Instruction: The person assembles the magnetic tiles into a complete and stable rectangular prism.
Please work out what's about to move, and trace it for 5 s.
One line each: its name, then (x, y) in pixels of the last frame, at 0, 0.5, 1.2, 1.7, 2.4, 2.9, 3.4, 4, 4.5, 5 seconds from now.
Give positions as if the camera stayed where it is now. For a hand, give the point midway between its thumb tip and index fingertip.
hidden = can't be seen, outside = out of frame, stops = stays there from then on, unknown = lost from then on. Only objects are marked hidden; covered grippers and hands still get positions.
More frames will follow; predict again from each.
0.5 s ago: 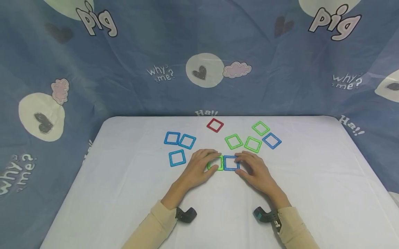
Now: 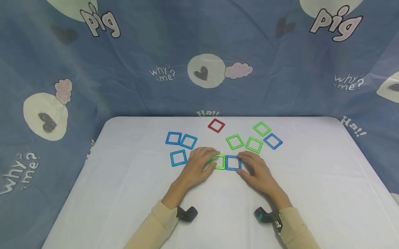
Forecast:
blue square magnetic tile: (178, 158) (178, 158) (178, 158) (178, 158) (178, 158) (179, 157) (178, 155) (179, 150) (189, 149) (194, 150)
left hand: (212, 158) (201, 153) (182, 149) (175, 150) (177, 156) (177, 156) (177, 154) (177, 149) (185, 148) (190, 149)

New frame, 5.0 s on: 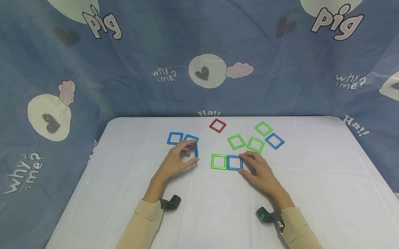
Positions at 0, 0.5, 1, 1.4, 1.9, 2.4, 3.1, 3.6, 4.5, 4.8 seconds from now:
blue square magnetic tile: (196, 151) (200, 153) (204, 156) (206, 156) (208, 156) stops
left hand: (191, 150) (196, 153) (200, 155) unknown

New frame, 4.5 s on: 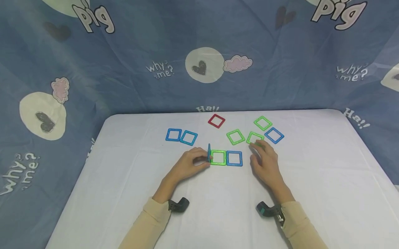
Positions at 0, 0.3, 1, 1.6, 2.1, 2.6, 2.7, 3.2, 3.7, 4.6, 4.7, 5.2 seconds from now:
green square magnetic tile: (255, 140) (255, 140) (255, 143) (254, 147) (254, 147) (254, 147) (253, 147) (251, 147) (248, 147) (240, 145) (239, 146) (234, 144)
right hand: (245, 150) (246, 149) (247, 150) (246, 151) (251, 147) (253, 145) (253, 145) (251, 145) (247, 145) (239, 144) (238, 144) (232, 143)

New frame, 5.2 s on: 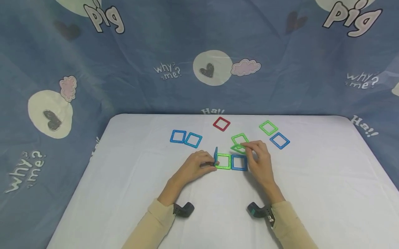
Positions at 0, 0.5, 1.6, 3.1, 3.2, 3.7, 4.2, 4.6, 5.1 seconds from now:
green square magnetic tile: (240, 148) (235, 147) (227, 147) (225, 150) stops
right hand: (238, 146) (232, 144) (224, 143) (220, 145) (221, 145) (223, 146) (223, 146) (223, 146) (226, 144)

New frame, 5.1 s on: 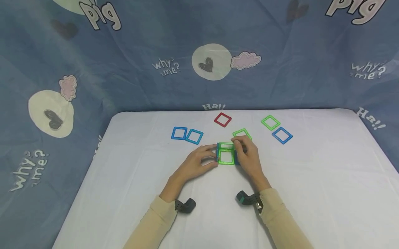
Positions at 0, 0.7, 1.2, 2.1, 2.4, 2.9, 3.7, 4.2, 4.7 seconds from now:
right hand: (227, 140) (243, 137) (243, 139) (241, 141) (241, 142) (243, 138) (247, 135) (245, 136) (244, 137)

